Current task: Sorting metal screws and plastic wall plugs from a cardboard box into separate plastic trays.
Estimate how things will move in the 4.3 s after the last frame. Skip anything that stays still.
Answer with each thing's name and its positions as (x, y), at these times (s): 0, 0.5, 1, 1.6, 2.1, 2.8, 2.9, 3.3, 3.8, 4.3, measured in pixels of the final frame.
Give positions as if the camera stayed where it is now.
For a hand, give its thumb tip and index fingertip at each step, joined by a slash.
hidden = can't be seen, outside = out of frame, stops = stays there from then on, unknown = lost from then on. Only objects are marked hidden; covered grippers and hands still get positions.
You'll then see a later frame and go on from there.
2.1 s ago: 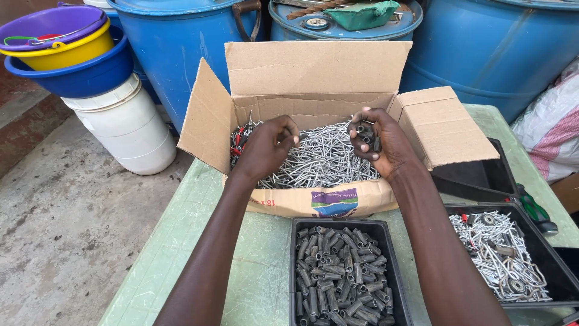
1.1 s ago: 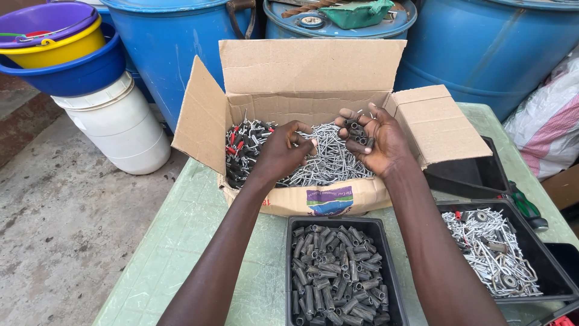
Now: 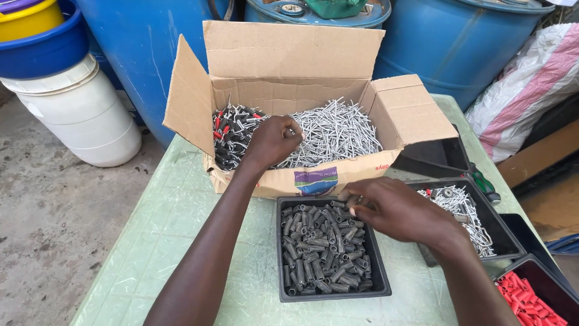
silver screw: hidden hidden hidden hidden hidden (262, 126) (262, 126) (262, 109) hidden hidden
black wall plug: hidden hidden hidden hidden hidden (270, 122) (269, 122) (294, 108) hidden hidden
left hand: (300, 139)/(303, 136) (300, 136)/(302, 139) (245, 100)/(248, 89) (243, 102)/(247, 86) (222, 91)/(234, 74) (258, 131)/(268, 123) (258, 130)/(268, 125) (252, 116)/(258, 110) (241, 98)/(250, 93) (280, 143)/(280, 102)
right hand: (363, 210)/(344, 190) (337, 265)/(326, 250) (322, 160)/(307, 149) (298, 141)/(293, 138) (250, 136)/(254, 134) (275, 125)/(270, 121) (274, 124)/(268, 119) (290, 105)/(288, 103) (246, 136)/(255, 133) (282, 125)/(278, 126)

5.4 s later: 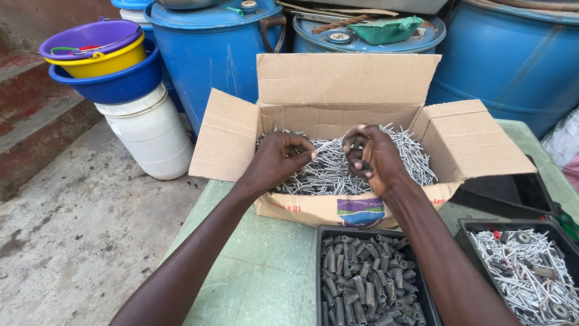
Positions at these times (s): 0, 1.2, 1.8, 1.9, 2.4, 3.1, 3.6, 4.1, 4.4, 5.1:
black wall plug: hidden hidden (326, 143) (322, 147) (320, 149) (328, 147) (338, 142) hidden hidden hidden
silver screw: hidden hidden (325, 134) (320, 139) (325, 145) (322, 152) (313, 136) (321, 127) (314, 124) (310, 128)
left hand: (311, 157)/(318, 152) (306, 149)/(316, 140) (322, 159)/(330, 153) (323, 160)/(331, 151) (320, 157)/(328, 151) (319, 159)/(326, 152) (311, 147)/(316, 141) (320, 151)/(333, 133) (319, 148)/(328, 141) (319, 148)/(327, 148)
right hand: (357, 127)/(345, 131) (328, 161)/(323, 157) (334, 149)/(328, 138) (328, 153)/(322, 141) (327, 154)/(324, 142) (333, 149)/(332, 140) (336, 146)/(336, 138) (334, 148)/(333, 140) (332, 151)/(330, 143) (333, 145)/(329, 138)

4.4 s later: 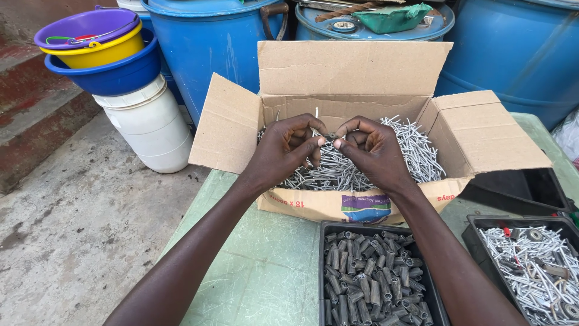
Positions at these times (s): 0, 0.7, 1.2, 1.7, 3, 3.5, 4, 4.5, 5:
right hand: (335, 144)/(333, 136) (337, 138)/(333, 131) (333, 135)/(329, 132) (334, 141)/(331, 133) (333, 134)/(327, 125) (338, 131)/(329, 131) (338, 132)/(329, 132) (338, 133)/(327, 123) (334, 142)/(331, 130)

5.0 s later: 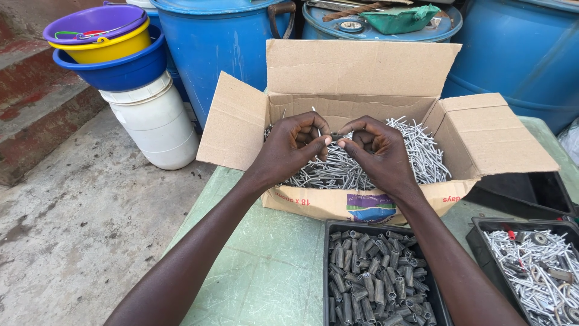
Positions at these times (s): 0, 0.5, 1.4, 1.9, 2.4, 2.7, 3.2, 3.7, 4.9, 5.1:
silver screw: (315, 112) (319, 113) (329, 129) (330, 130) (336, 138) (336, 129) hidden hidden hidden hidden
black wall plug with stuck screw: (336, 137) (339, 139) (521, 241) (574, 274) hidden hidden hidden hidden hidden hidden
left hand: (330, 139)/(334, 136) (334, 144)/(338, 139) (344, 159)/(341, 163) (340, 159)/(340, 162) (337, 153)/(355, 116) (336, 149)/(349, 128) (375, 181)/(385, 186) (373, 190)/(382, 193) (304, 145)/(313, 134) (299, 132)/(310, 120)
right hand: (341, 142)/(339, 130) (344, 144)/(341, 133) (522, 240)/(516, 237) (568, 266)/(566, 265) outside (506, 184)/(498, 195) (418, 219)/(391, 193) (396, 220)/(398, 189) (423, 130)/(420, 112) (380, 133)/(374, 124)

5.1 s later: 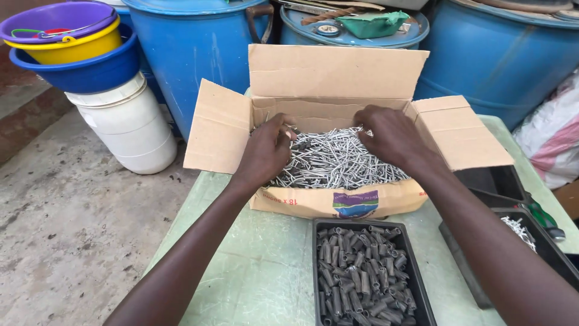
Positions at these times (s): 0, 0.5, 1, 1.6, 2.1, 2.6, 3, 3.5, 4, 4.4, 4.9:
black wall plug with screw: hidden hidden hidden hidden (301, 127) (296, 148) (315, 139) hidden hidden hidden hidden
left hand: (284, 135)/(295, 123) (273, 122)/(276, 102) (290, 140)/(302, 125) (276, 124)/(283, 103) (293, 136)/(298, 127) (283, 122)/(281, 101) (278, 143)/(286, 140) (302, 137)/(308, 128) (339, 130)/(339, 121) (341, 134)/(339, 120) (344, 138)/(348, 125)
right hand: (361, 135)/(355, 126) (301, 158)/(295, 153) (321, 148)/(313, 148) (293, 153)/(291, 155) (305, 132)/(303, 120) (292, 164)/(283, 158) (311, 129)/(306, 134) (339, 130)/(336, 131) (356, 144)/(350, 147) (354, 145)/(350, 146) (357, 150)/(351, 150)

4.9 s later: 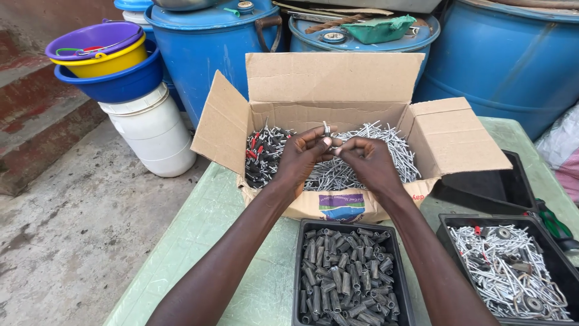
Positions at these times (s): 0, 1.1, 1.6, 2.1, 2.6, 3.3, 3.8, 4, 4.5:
few silver screws: hidden (383, 146) (376, 149) (369, 152) (352, 150) (357, 154) (360, 156) (361, 148) (359, 143)
black wall plug: hidden hidden hidden hidden (334, 141) (328, 134) (367, 163) (366, 163) (364, 158)
left hand: (330, 141)/(335, 128) (340, 154)/(343, 149) (343, 156)/(347, 156) (336, 154)/(342, 148) (331, 147)/(337, 139) (326, 136)/(329, 129) (343, 154)/(347, 152) (350, 160)/(352, 160) (349, 161)/(352, 161)
right hand: (340, 152)/(334, 151) (382, 128)/(376, 135) (356, 139)/(355, 137) (362, 139)/(357, 139) (329, 152)/(332, 140) (332, 147)/(327, 157) (365, 137)/(345, 136) (365, 158)/(352, 135) (359, 152)/(360, 120)

